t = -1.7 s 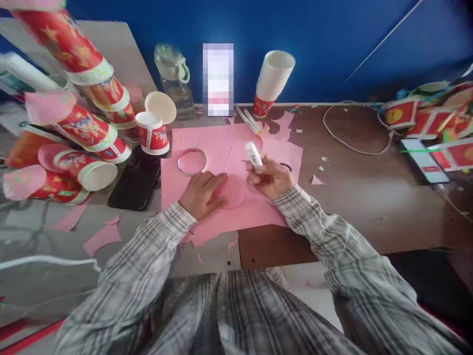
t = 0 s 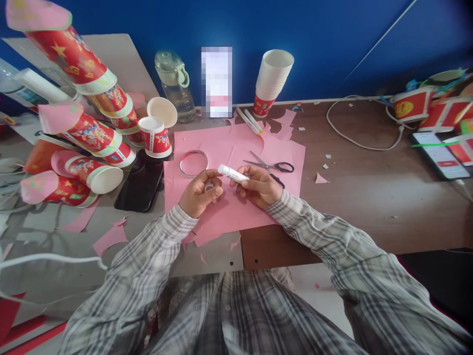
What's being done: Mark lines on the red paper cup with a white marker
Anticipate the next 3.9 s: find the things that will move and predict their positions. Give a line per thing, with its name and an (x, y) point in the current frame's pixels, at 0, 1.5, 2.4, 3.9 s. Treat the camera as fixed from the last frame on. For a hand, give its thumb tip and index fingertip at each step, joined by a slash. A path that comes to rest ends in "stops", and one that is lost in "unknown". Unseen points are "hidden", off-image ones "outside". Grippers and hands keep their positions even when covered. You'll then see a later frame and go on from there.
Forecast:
white glue stick: (234, 175) (222, 187) (230, 178) (227, 176)
left hand: (223, 189)/(222, 176) (224, 190)/(223, 184) (214, 184)/(217, 164) (209, 211)/(211, 193)
right hand: (243, 183)/(240, 175) (234, 195)/(231, 194) (242, 184)/(237, 174) (237, 183)/(236, 172)

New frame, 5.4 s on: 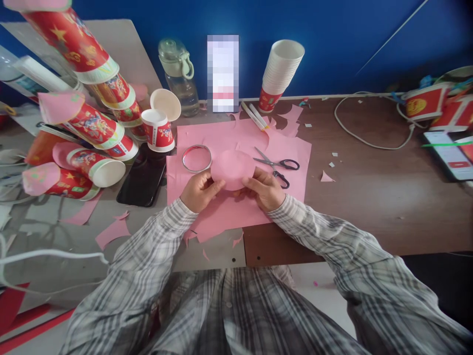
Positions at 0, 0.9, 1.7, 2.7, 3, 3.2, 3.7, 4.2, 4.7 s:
pink paper circle: (233, 170) (213, 158) (209, 156) (193, 149) (187, 146) (190, 149) (197, 154) (198, 154) (201, 156)
black-handled scissors: (276, 166) (276, 169) (281, 152) (235, 193) (236, 191) (236, 192) (231, 192) stops
left hand: (229, 181)/(222, 184) (214, 170)/(209, 167) (213, 166)/(207, 167) (201, 162)/(199, 162) (196, 157)/(192, 161) (199, 159)/(196, 162) (207, 164)/(202, 168) (208, 165)/(205, 170) (210, 168)/(207, 170)
right hand: (244, 179)/(240, 176) (283, 179)/(277, 166) (288, 171)/(278, 155) (235, 205)/(233, 192) (237, 203)/(234, 191) (234, 204)/(232, 190) (232, 203)/(230, 189) stops

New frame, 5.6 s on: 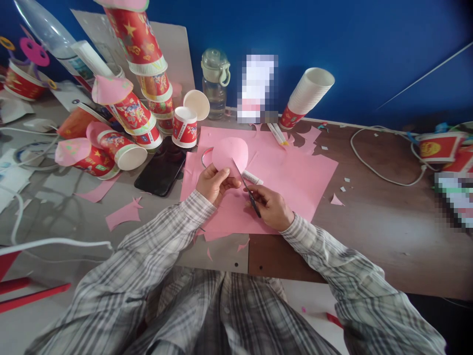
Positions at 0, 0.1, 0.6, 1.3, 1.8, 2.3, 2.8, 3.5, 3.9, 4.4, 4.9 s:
pink paper circle: (230, 156) (229, 156) (218, 146) (241, 161) (250, 172) (247, 175) (251, 179) (252, 180) (256, 181) (256, 186) (258, 188)
black-handled scissors: (248, 191) (248, 191) (261, 192) (269, 175) (271, 168) stops
left hand: (235, 169)/(228, 169) (234, 169)/(229, 169) (221, 159)/(216, 160) (237, 172)/(230, 172) (250, 183)/(241, 181) (245, 182)/(238, 181) (248, 183)/(242, 181) (250, 185)/(240, 175) (255, 189)/(249, 191) (255, 192)/(249, 194) (253, 193)/(250, 195)
right hand: (246, 202)/(245, 190) (246, 202)/(245, 190) (257, 203)/(255, 189) (274, 177)/(271, 167) (264, 181)/(266, 187) (266, 185)/(265, 186) (257, 185)/(257, 188) (248, 191)/(248, 190) (252, 189)/(254, 202) (253, 187)/(252, 187) (258, 186)/(257, 189)

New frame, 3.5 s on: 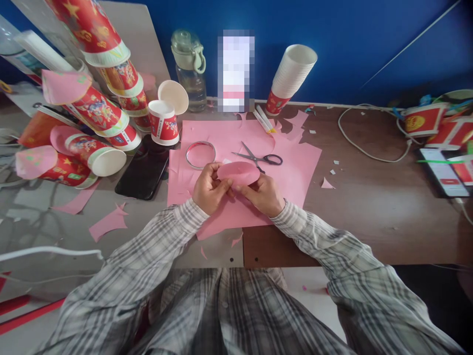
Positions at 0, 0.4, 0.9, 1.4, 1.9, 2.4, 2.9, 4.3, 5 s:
pink paper circle: (239, 174) (243, 174) (244, 180) (246, 181) (244, 178) (246, 181) (239, 180) (236, 190) (239, 186)
left hand: (236, 179)/(225, 170) (241, 183)/(236, 185) (242, 186)/(238, 188) (241, 187)/(239, 190) (242, 185)/(239, 190) (244, 186)/(240, 189) (232, 183)/(232, 184) (228, 176)/(224, 168) (229, 177)/(225, 168)
right hand: (235, 186)/(236, 184) (240, 183)/(243, 196) (241, 181)/(240, 180) (245, 179)/(245, 182) (244, 179)/(245, 179) (245, 178)/(246, 182) (243, 186)/(244, 177) (249, 183)/(244, 170) (252, 179)/(248, 166)

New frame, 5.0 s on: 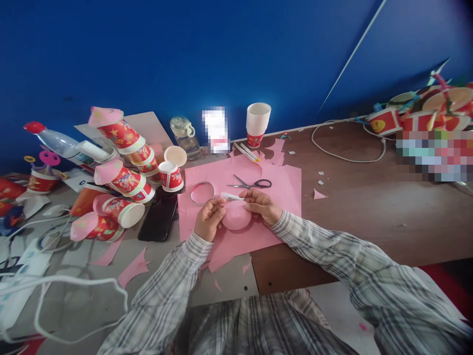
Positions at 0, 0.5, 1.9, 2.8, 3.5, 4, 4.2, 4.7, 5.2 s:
pink paper circle: (236, 215) (236, 214) (239, 218) (250, 193) (232, 168) (221, 174) stops
red paper cup: (171, 177) (171, 177) (202, 185) (210, 191) (241, 235) (244, 236) (245, 236) (244, 237) (242, 230)
left hand: (226, 209)/(223, 201) (226, 210)/(224, 203) (211, 192)/(195, 171) (193, 186)/(215, 184) (237, 248)/(252, 222) (241, 253)/(252, 223) (241, 254)/(253, 226) (241, 252)/(253, 226) (239, 243)/(249, 219)
right hand: (245, 207)/(241, 196) (244, 208)/(240, 198) (246, 210)/(241, 200) (261, 187)/(257, 177) (238, 161)/(238, 156) (241, 170)/(239, 166) (235, 198)/(233, 192) (234, 203)/(232, 193) (249, 172)/(249, 168)

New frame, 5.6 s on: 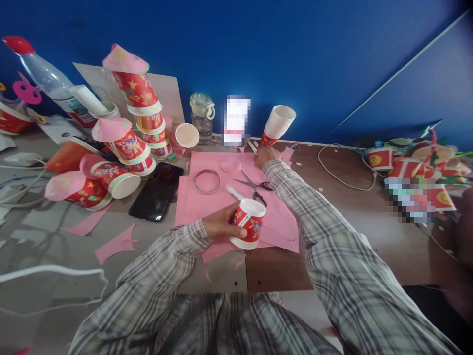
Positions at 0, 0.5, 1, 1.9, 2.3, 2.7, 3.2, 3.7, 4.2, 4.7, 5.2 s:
red paper cup: (248, 223) (245, 219) (234, 194) stops
white marker with yellow end: (255, 147) (264, 153) (274, 174) (263, 202) (267, 192) (268, 192) (267, 192) (269, 192) (270, 190) (272, 185) (273, 182)
left hand: (247, 234)/(255, 213) (245, 228)/(253, 207) (232, 196)/(233, 183) (245, 201)/(241, 189) (242, 199)/(237, 186) (245, 203)/(237, 185) stops
right hand: (256, 157)/(257, 153) (271, 149)/(264, 150) (278, 177)/(268, 170) (252, 202)/(249, 195) (261, 192)/(253, 183) (262, 191)/(254, 185) (261, 190)/(252, 185) (262, 191)/(253, 187) (263, 188)/(254, 184) (266, 183)/(257, 180) (269, 180)/(261, 177)

